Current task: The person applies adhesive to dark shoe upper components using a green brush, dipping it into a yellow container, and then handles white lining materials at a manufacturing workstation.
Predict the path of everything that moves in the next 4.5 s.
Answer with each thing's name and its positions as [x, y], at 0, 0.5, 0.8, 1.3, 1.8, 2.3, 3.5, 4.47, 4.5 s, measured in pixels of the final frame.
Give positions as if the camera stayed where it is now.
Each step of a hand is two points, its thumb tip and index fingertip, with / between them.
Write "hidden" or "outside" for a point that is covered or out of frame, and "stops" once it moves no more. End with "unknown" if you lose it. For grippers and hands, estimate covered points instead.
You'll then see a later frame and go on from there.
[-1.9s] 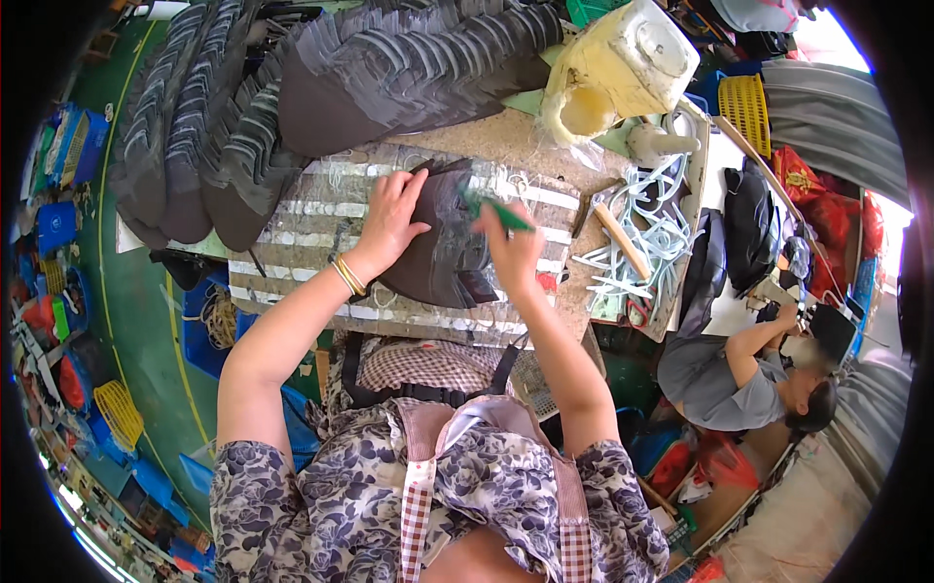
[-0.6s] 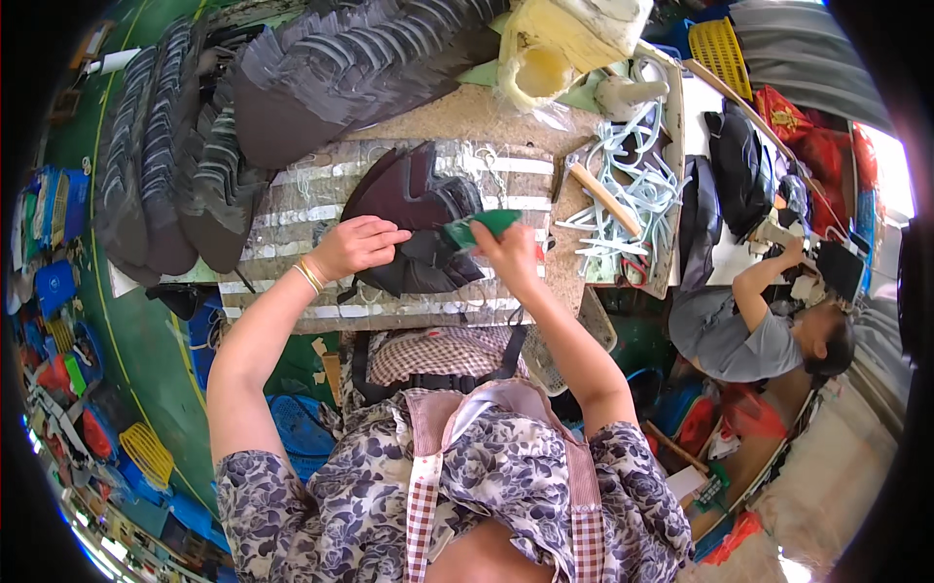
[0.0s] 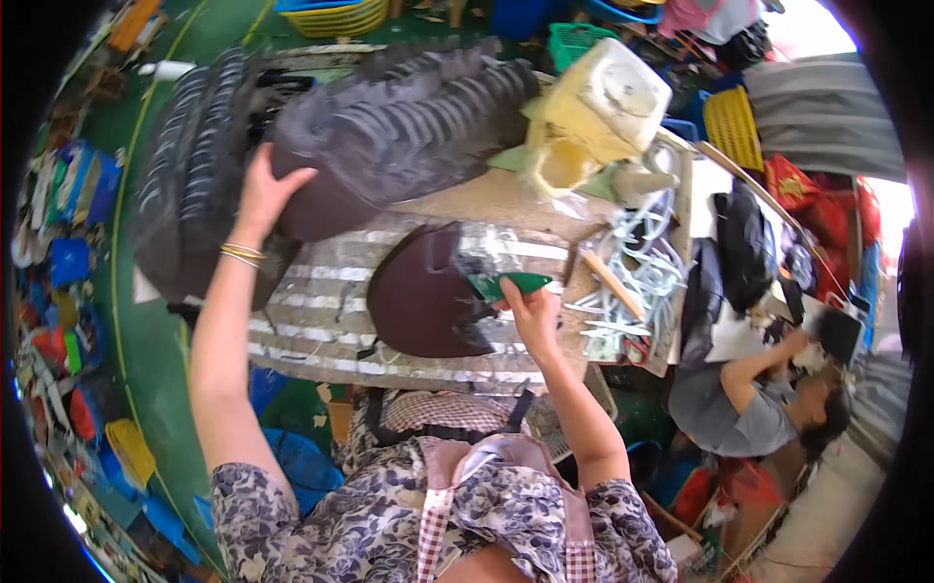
green glue brush: [509, 284] [573, 174] [516, 253] [504, 307] [484, 287] [456, 233] [589, 252] [505, 265] [512, 274]
dark shoe upper: [425, 294] [425, 294] [425, 294] [425, 294] [425, 294] [425, 294] [341, 220] [315, 179] [315, 179]
left hand: [311, 174]/[291, 149] [413, 292]/[394, 247] [420, 302]/[408, 251] [421, 299]/[409, 249] [419, 293]/[412, 248] [421, 293]/[408, 246] [318, 205]/[292, 173] [432, 304]/[426, 256] [431, 305]/[425, 257]
right hand: [508, 279]/[507, 283] [568, 170]/[572, 175] [517, 242]/[515, 245] [498, 303]/[510, 296] [473, 300]/[483, 290] [452, 244]/[456, 239] [589, 247]/[585, 247] [501, 265]/[502, 265] [506, 276]/[506, 275]

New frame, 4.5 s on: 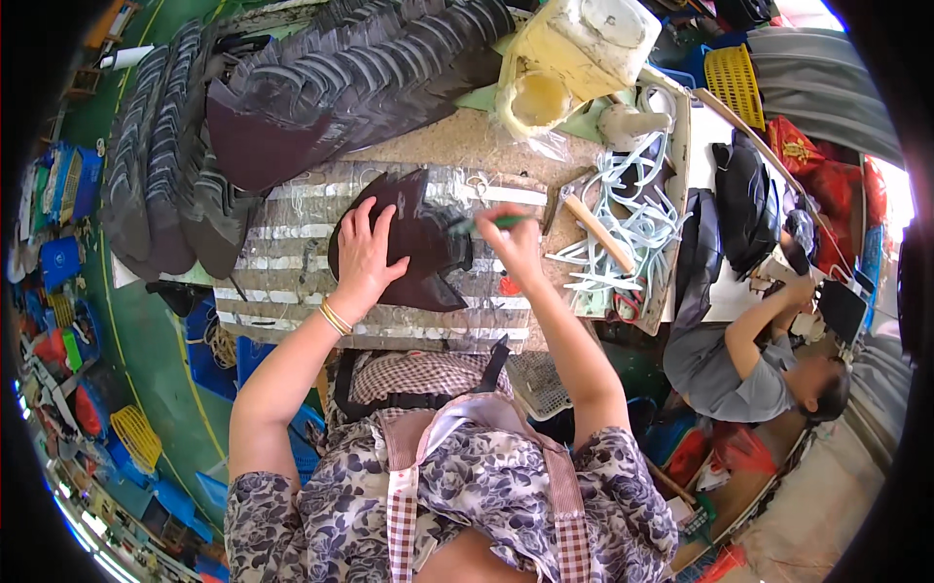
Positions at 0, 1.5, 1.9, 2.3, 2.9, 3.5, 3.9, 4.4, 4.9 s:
green glue brush: [489, 223] [440, 176] [555, 211] [507, 262] [470, 262] [578, 136] [553, 132] [474, 212] [479, 259]
dark shoe upper: [406, 245] [406, 245] [410, 252] [409, 257] [405, 264] [263, 147] stops
left hand: [403, 258]/[393, 207] [399, 246]/[388, 202] [390, 256]/[384, 244] [385, 267]/[383, 264] [383, 266]/[381, 262] [221, 142]/[187, 121] [383, 251]/[360, 203] [402, 248]/[391, 202] [402, 245]/[392, 200]
right hand: [482, 225]/[484, 223] [437, 188]/[442, 184] [550, 210]/[544, 209] [491, 271]/[493, 256] [462, 265]/[467, 252] [575, 134]/[574, 133] [557, 122]/[548, 131] [467, 216]/[475, 209] [477, 263]/[483, 254]

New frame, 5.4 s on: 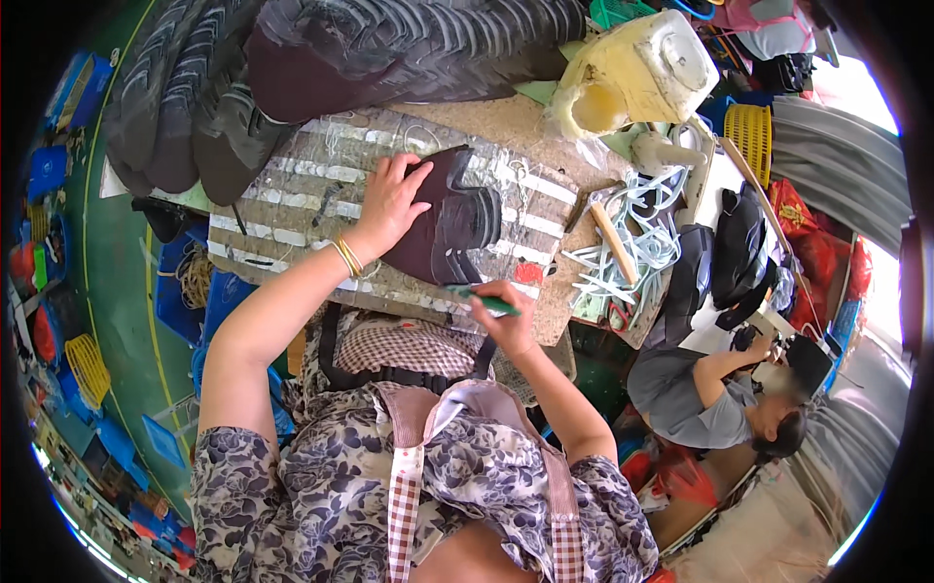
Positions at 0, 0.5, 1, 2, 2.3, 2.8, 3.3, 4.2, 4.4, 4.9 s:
green glue brush: [486, 300] [505, 216] [500, 245] [612, 127] [519, 199] [526, 231] [496, 294] [548, 219] [547, 213] [531, 213]
dark shoe upper: [438, 220] [438, 220] [431, 242] [300, 83] stops
dark shoe upper: hidden hidden [470, 204] [470, 204] [470, 204] [470, 204] [470, 204] [457, 224] [482, 249] [424, 209]
left hand: [422, 204]/[430, 162] [424, 205]/[426, 161] [409, 217]/[409, 214] [406, 187]/[400, 142] [427, 221]/[428, 162] [423, 210]/[418, 157] [426, 202]/[423, 158] [440, 209]/[438, 183] [459, 233]/[457, 209] [400, 247]/[414, 232]
right hand: [471, 291]/[480, 284] [509, 207]/[506, 210] [487, 247]/[489, 238] [607, 121]/[595, 129] [502, 200]/[510, 196] [502, 235]/[512, 230] [476, 289]/[487, 282] [541, 220]/[545, 215] [539, 215]/[543, 210] [514, 214]/[518, 201]

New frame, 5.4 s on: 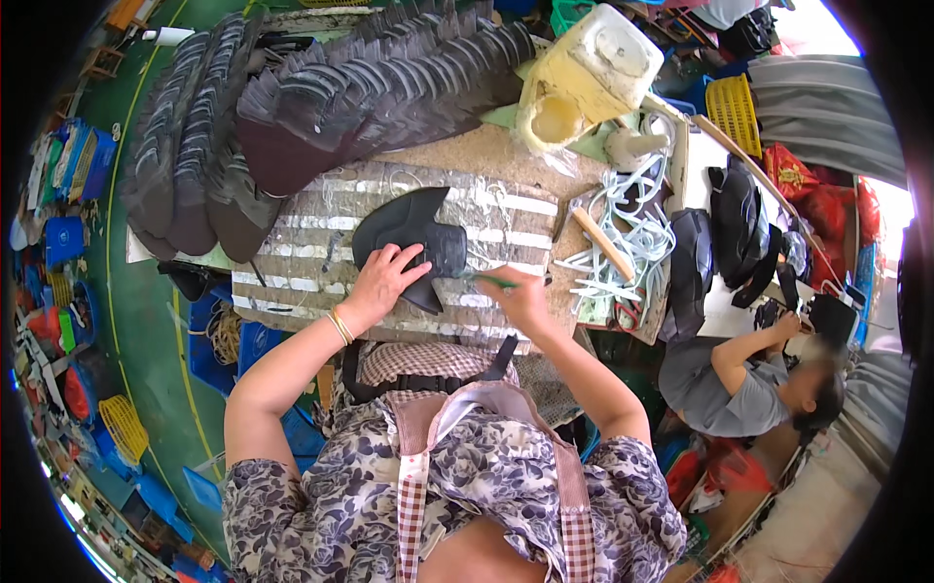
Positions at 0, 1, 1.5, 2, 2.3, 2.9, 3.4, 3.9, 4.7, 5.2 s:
green glue brush: [489, 280] [567, 115] [576, 117] stops
dark shoe upper: [407, 245] [304, 155] stops
off-white plastic mallet: [633, 146] [633, 146] [635, 146] [696, 162] [697, 183] [729, 201] [714, 197] [722, 206] [750, 202] [674, 123]
pale blue lining strip: hidden hidden hidden hidden hidden [661, 215] [704, 207] [701, 227] [672, 217] hidden
left hand: [396, 281]/[425, 266] [425, 505]/[691, 421] outside/[805, 514] [653, 272]/[650, 188] [653, 224]/[648, 185] [644, 226]/[633, 223] [708, 227]/[699, 212] [692, 226]/[691, 228] [675, 252]/[670, 200] [610, 244]/[608, 239]
right hand: [490, 280]/[487, 266] [560, 119]/[579, 123] [624, 140]/[651, 136] [721, 165]/[711, 164] [727, 184]/[716, 183] [747, 190]/[749, 200] [740, 189]/[727, 193] [746, 196]/[737, 202] [773, 193]/[766, 201] [696, 119]/[702, 113]

